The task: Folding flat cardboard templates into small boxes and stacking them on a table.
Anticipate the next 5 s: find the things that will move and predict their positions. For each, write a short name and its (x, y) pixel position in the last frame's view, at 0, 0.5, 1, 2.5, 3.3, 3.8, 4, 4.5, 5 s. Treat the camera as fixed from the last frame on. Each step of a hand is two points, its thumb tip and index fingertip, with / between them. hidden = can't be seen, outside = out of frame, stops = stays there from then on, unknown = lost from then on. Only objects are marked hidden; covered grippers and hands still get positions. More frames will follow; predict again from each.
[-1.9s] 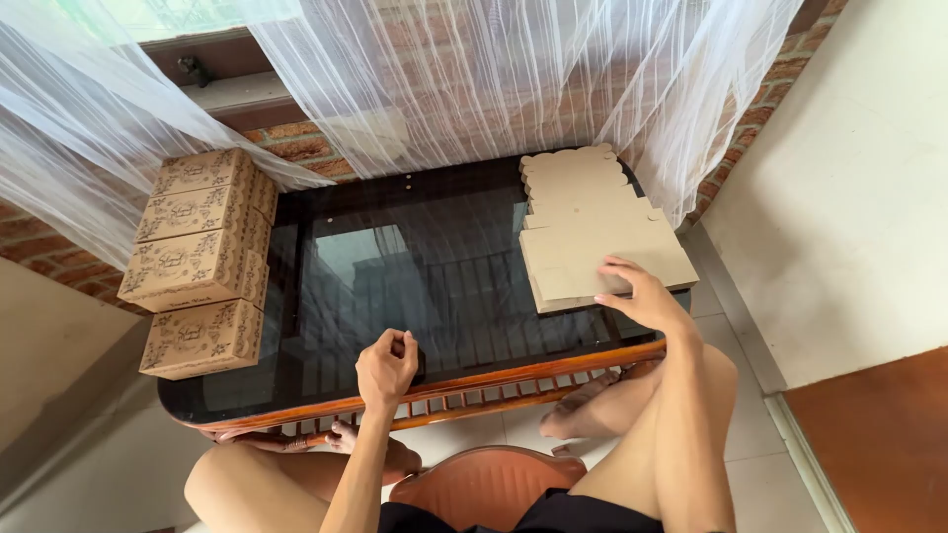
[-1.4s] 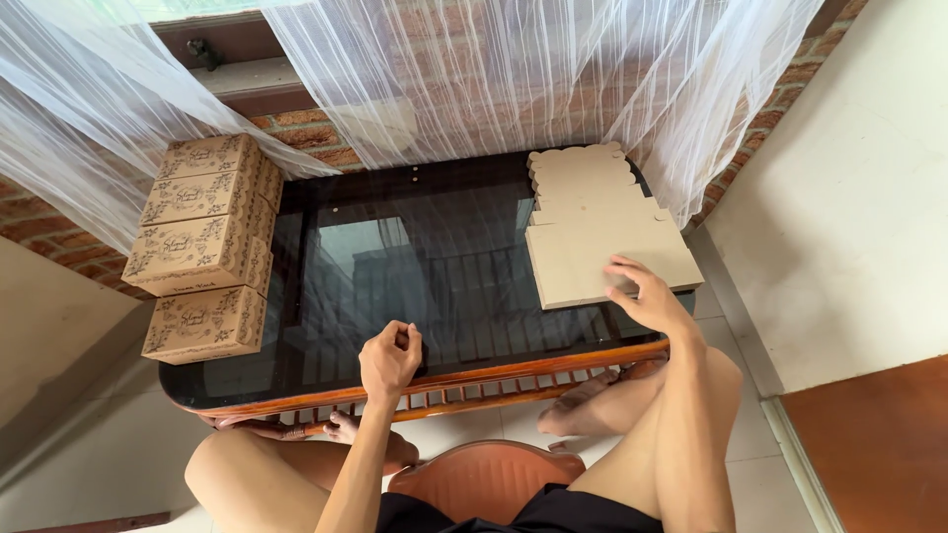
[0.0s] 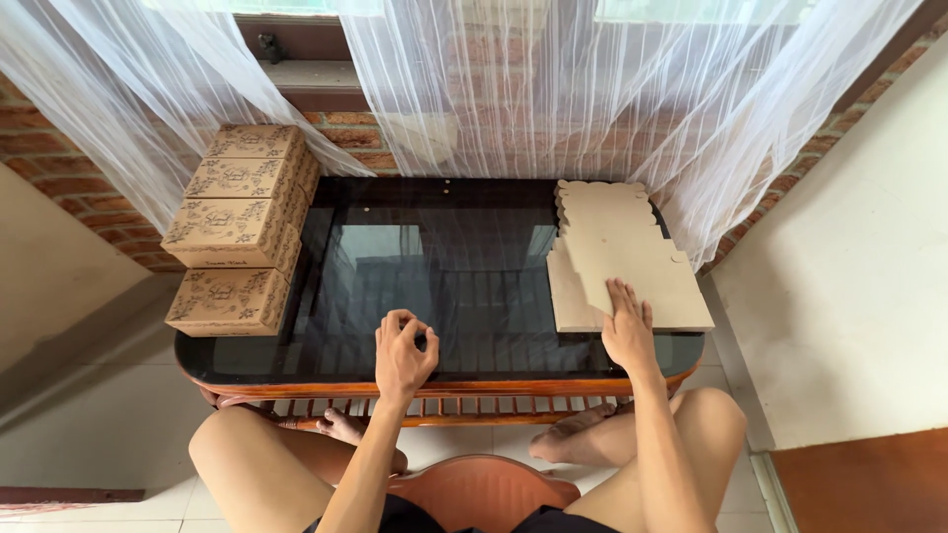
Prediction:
flat brown cardboard box template: (616, 259) (579, 256) (489, 285) (442, 286) (435, 281) stops
left hand: (426, 331)/(423, 338) (425, 331)/(424, 341) (448, 353)/(435, 310) (397, 337)/(386, 350) (390, 332)/(388, 325) (384, 332)/(384, 325) (384, 333)/(384, 325) (386, 331)/(385, 322) (462, 331)/(459, 296)
right hand: (608, 313)/(608, 281) (568, 326)/(562, 290) (474, 359)/(468, 322) (496, 320)/(523, 345) (423, 346)/(423, 320) (436, 334)/(449, 307) (473, 327)/(485, 300) (474, 328)/(482, 299) (480, 327)/(489, 293)

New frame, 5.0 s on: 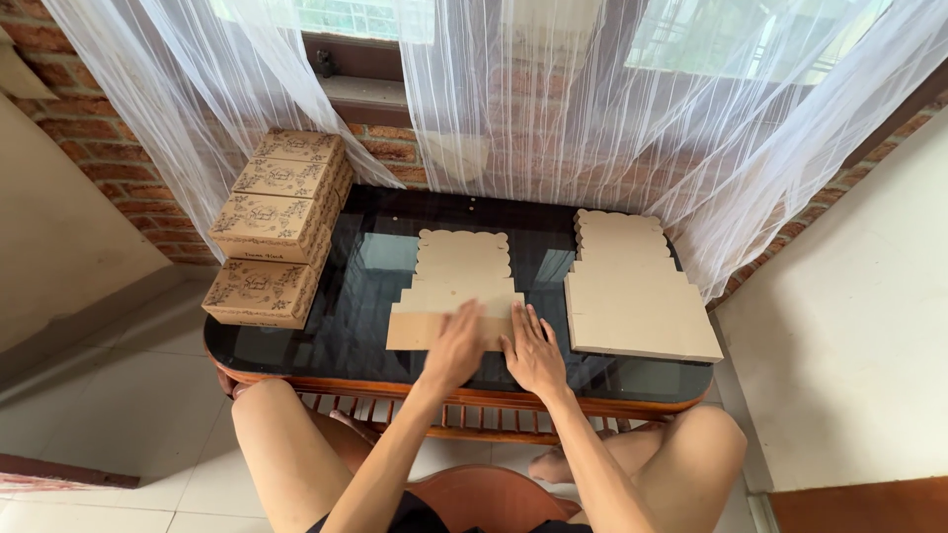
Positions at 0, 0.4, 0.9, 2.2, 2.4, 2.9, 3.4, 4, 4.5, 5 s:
flat brown cardboard box template: (459, 292) (462, 288) (463, 289) (471, 305) stops
left hand: (482, 341)/(483, 306) (470, 334)/(466, 307) (453, 344)/(431, 306) (435, 333)/(428, 324) (427, 317)/(413, 314) (452, 325)/(447, 300) (458, 331)/(458, 307) (461, 329)/(457, 304) (490, 336)/(487, 308) (440, 328)/(432, 299)
right hand: (501, 337)/(512, 306) (502, 334)/(512, 308) (501, 335)/(518, 305) (529, 311)/(534, 332) (540, 315)/(545, 331) (524, 321)/(535, 306) (452, 324)/(451, 301) (504, 326)/(508, 300) stops

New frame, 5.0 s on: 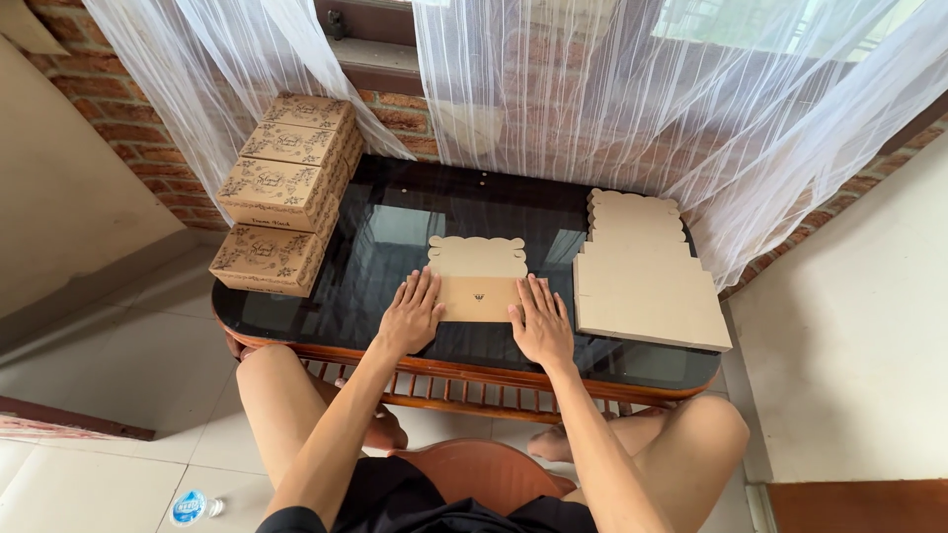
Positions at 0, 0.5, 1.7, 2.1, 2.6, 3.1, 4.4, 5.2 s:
flat brown cardboard box template: (477, 284) (477, 285) (482, 291) (481, 290) (480, 285) (477, 292) (482, 311) (484, 312)
left hand: (443, 307)/(437, 277) (481, 315)/(473, 276) (502, 333)/(487, 301) (501, 324)/(487, 300) (497, 324)/(486, 301) (499, 321)/(487, 296) (464, 278)/(455, 252) (464, 280)/(454, 253)
right hand: (510, 307)/(518, 280) (511, 309)/(518, 281) (545, 299)/(545, 291) (521, 286)/(527, 271) (476, 265)/(499, 217) (484, 263)/(498, 240) (485, 292)/(509, 263) (501, 278)/(519, 255)

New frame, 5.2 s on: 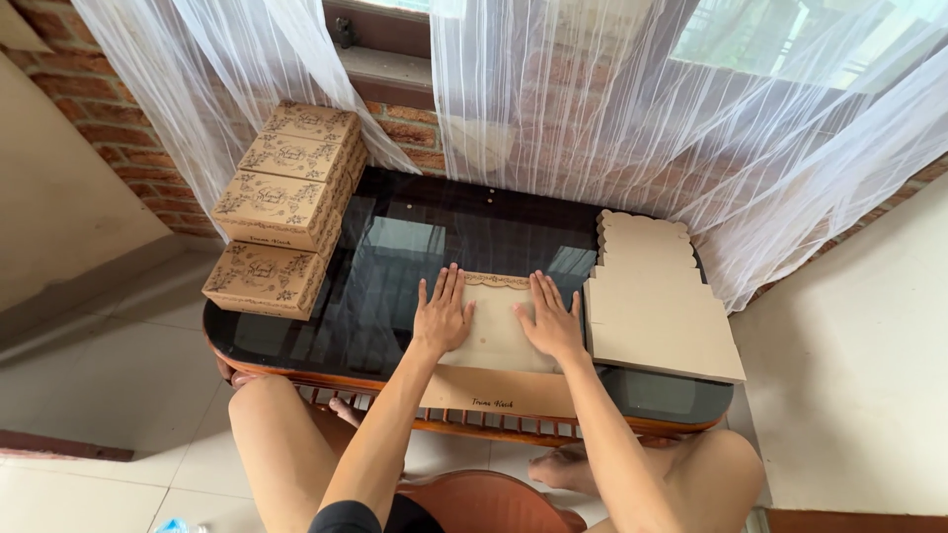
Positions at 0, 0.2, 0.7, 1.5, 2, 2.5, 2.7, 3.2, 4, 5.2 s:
left hand: (472, 303)/(462, 273) (474, 308)/(456, 273) (488, 376)/(475, 307) (491, 346)/(482, 305) (491, 355)/(481, 306) (491, 360)/(465, 280) (492, 360)/(477, 288) (475, 328)/(474, 321) (481, 329)/(479, 300) (469, 307)/(454, 281)
right hand: (514, 304)/(531, 278) (514, 303)/(531, 277) (517, 291)/(533, 267) (518, 253)/(519, 253) (520, 256)/(521, 249) (521, 273)/(522, 271) (517, 329)/(514, 325) (476, 320)/(470, 297) (529, 322)/(537, 298) (533, 322)/(540, 297)

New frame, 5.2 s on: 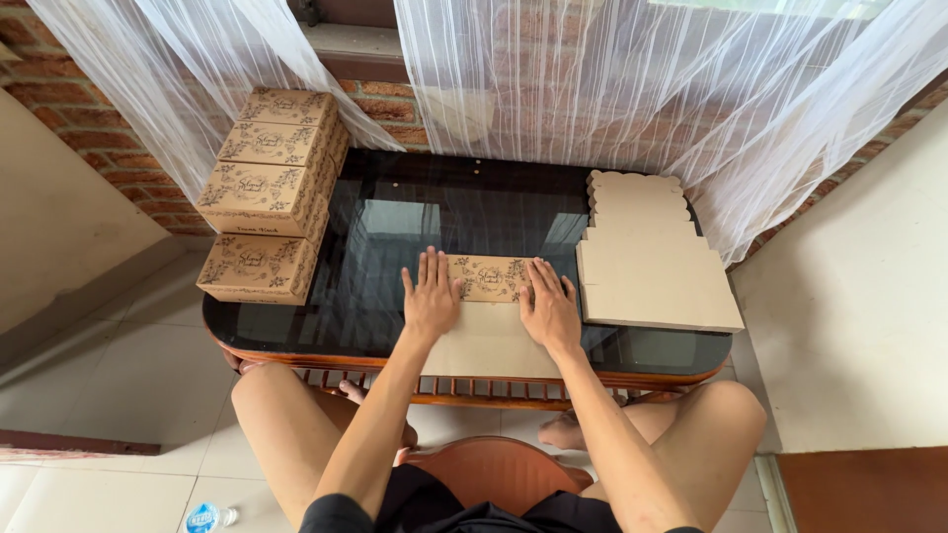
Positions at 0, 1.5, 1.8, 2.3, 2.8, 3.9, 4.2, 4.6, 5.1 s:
flat brown cardboard box template: (489, 311) (486, 290) (485, 289) (487, 280) (479, 277) stops
left hand: (459, 280)/(443, 256) (500, 262)/(484, 231) (498, 275)/(492, 246) (512, 300)/(500, 270) (506, 295)/(493, 266) (519, 313)/(498, 271) (519, 312)/(498, 270) (512, 307)/(498, 272) (502, 313)/(505, 275)
right hand: (523, 289)/(529, 264) (561, 294)/(555, 267) (560, 296)/(556, 267) (556, 290)/(556, 269) (553, 308)/(556, 288) (565, 313)/(571, 298) (562, 317)/(570, 303) (565, 311)/(565, 294) (504, 351)/(509, 323)

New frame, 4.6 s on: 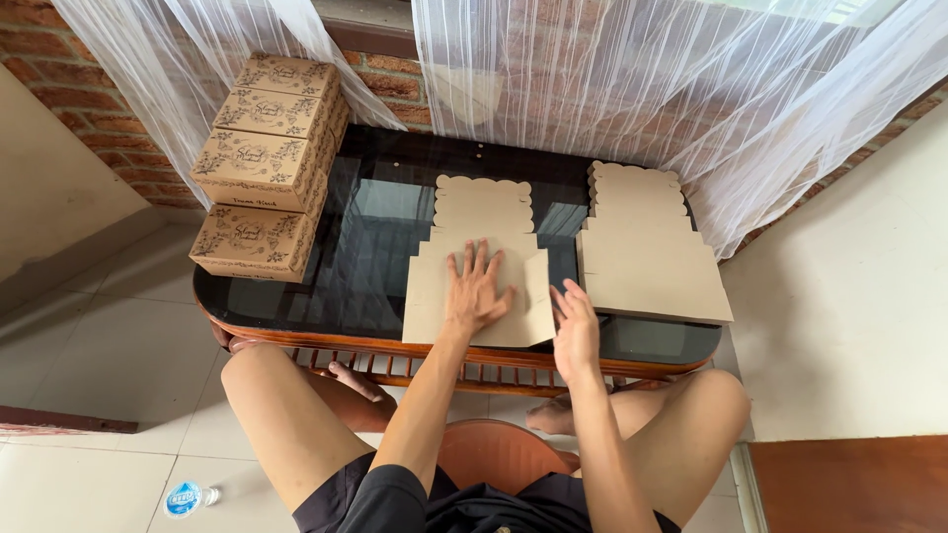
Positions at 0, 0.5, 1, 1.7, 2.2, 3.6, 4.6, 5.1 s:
right hand: (569, 296)/(568, 280) (508, 333)/(512, 306) (519, 303)/(519, 278) (522, 330)/(520, 298) (500, 365)/(522, 333) (532, 276)/(549, 258) (510, 269)/(521, 258) (525, 254)/(519, 235)

